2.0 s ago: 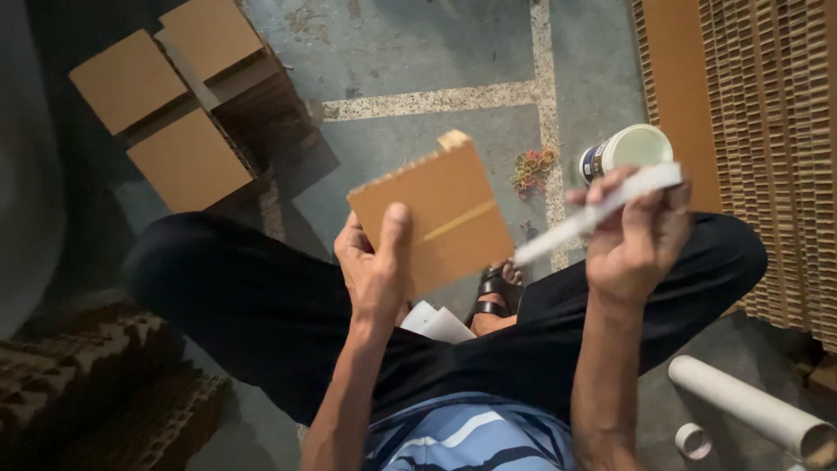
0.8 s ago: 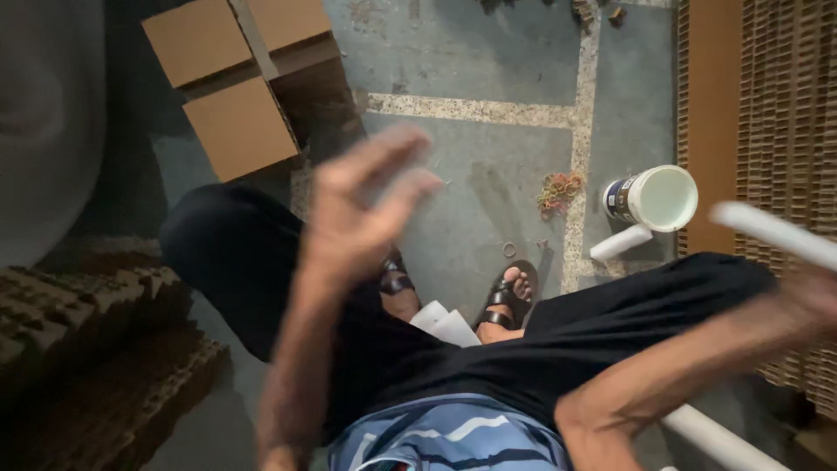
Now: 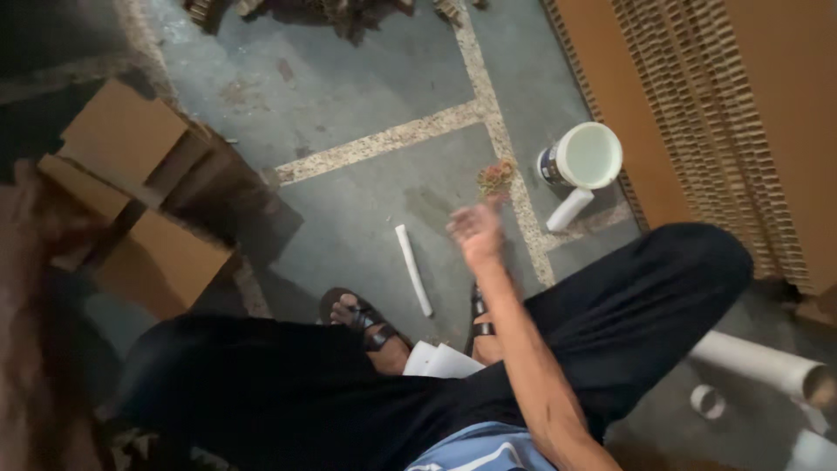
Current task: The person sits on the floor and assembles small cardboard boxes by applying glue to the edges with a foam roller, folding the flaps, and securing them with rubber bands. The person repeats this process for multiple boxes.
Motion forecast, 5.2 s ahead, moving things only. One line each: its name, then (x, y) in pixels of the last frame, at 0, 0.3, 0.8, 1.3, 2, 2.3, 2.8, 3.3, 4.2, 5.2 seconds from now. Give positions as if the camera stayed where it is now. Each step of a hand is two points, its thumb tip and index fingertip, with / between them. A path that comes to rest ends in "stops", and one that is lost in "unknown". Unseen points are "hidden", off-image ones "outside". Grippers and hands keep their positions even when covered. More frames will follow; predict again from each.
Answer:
three-panel honeycomb cardboard piece: (131, 203) (152, 173) (245, 129) (315, 151) (375, 170) (380, 173) (383, 182) (382, 179) (356, 193) (387, 206)
thick white foam glue applicator: (570, 209) (570, 209) (570, 209) (570, 209) (612, 217) (599, 167) (626, 177) (580, 165) (475, 152) (507, 156)
left hand: (95, 229)/(33, 188) (123, 216)/(22, 153) (245, 162)/(222, 142) (295, 181)/(280, 160) (352, 193)/(340, 173) (356, 196)/(344, 177) (363, 207)/(338, 175) (363, 208)/(323, 165) (343, 225)/(289, 180) (371, 235)/(334, 188)
right hand: (484, 205)/(472, 210) (574, 215)/(532, 200) (578, 219)/(549, 195) (533, 205)/(533, 198) (621, 214)/(612, 210) (592, 169)/(611, 160) (624, 174)/(616, 178) (594, 172)/(582, 166) (465, 170)/(470, 146) (493, 173)/(494, 157)

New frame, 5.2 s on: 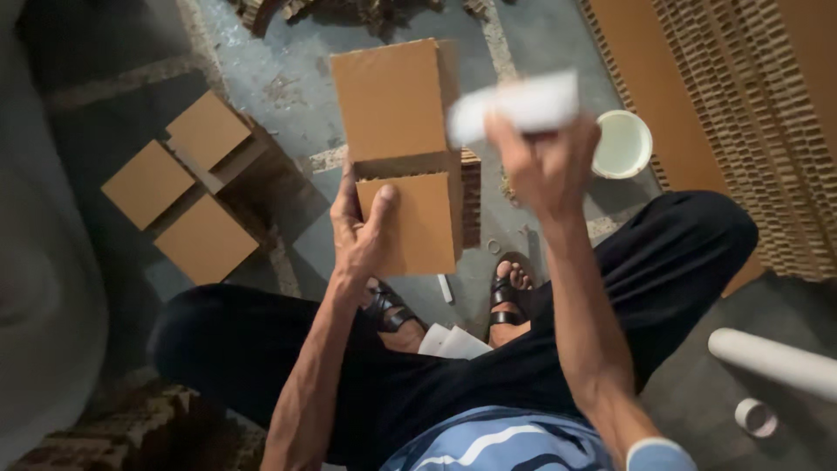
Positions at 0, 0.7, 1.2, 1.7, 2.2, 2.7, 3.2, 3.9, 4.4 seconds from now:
three-panel honeycomb cardboard piece: (405, 164) (377, 185) (376, 184) (403, 215) (407, 215) (415, 215) (440, 234) (445, 235) (438, 229)
thick white foam glue applicator: (514, 107) (502, 226) (512, 231) (506, 188) (498, 188) (510, 192) (595, 133) (684, 134) (645, 148)
left hand: (387, 186)/(358, 145) (331, 162)/(326, 133) (321, 168)/(328, 144) (366, 188)/(362, 155) (375, 187)/(359, 151) (380, 187)/(372, 153) (408, 198)/(411, 169) (396, 189)/(418, 181) (399, 188)/(417, 185)
right hand: (496, 120)/(499, 105) (495, 241)/(493, 220) (497, 240)/(502, 219) (491, 196)/(513, 177) (489, 196)/(494, 186) (495, 188)/(499, 167) (565, 142)/(579, 118) (666, 139)/(684, 123) (634, 152)/(652, 152)

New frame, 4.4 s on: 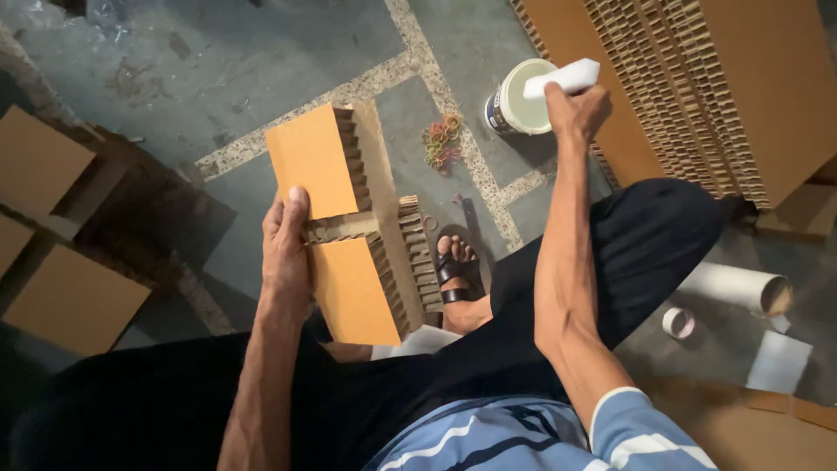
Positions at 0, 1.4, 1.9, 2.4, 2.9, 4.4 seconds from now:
three-panel honeycomb cardboard piece: (356, 225) (353, 217) (340, 220) (343, 223) (352, 226) (267, 189)
thick white foam glue applicator: (562, 80) (444, 174) (441, 188) (441, 153) (443, 122) (586, 103)
left hand: (296, 189)/(320, 177) (310, 189)/(306, 157) (293, 193)/(287, 159) (296, 195)/(294, 164) (309, 194)/(302, 158) (188, 201)/(212, 169)
right hand: (553, 85)/(570, 82) (418, 174)/(446, 149) (425, 197)/(412, 190) (429, 170)/(433, 146) (427, 137)/(436, 102) (566, 104)/(586, 90)

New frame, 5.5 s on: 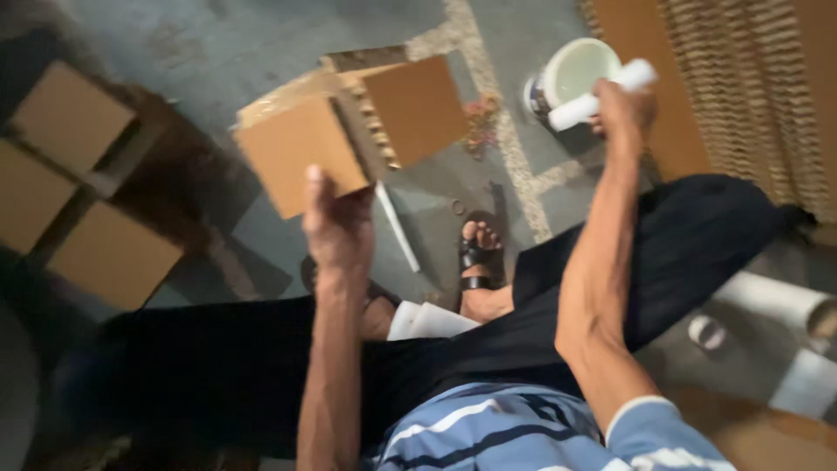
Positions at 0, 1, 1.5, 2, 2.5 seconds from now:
three-panel honeycomb cardboard piece: (353, 124) (354, 145) (366, 149) (355, 151) (336, 107)
thick white foam glue applicator: (602, 96) (411, 113) (423, 101) (471, 160) (508, 160)
left hand: (310, 177)/(322, 149) (346, 198)/(338, 173) (352, 206)/(343, 178) (329, 206)/(341, 174) (311, 165)/(311, 137)
right hand: (599, 87)/(602, 98) (392, 124)/(406, 94) (402, 115)/(414, 86) (421, 182)/(429, 160) (493, 167)/(497, 147)

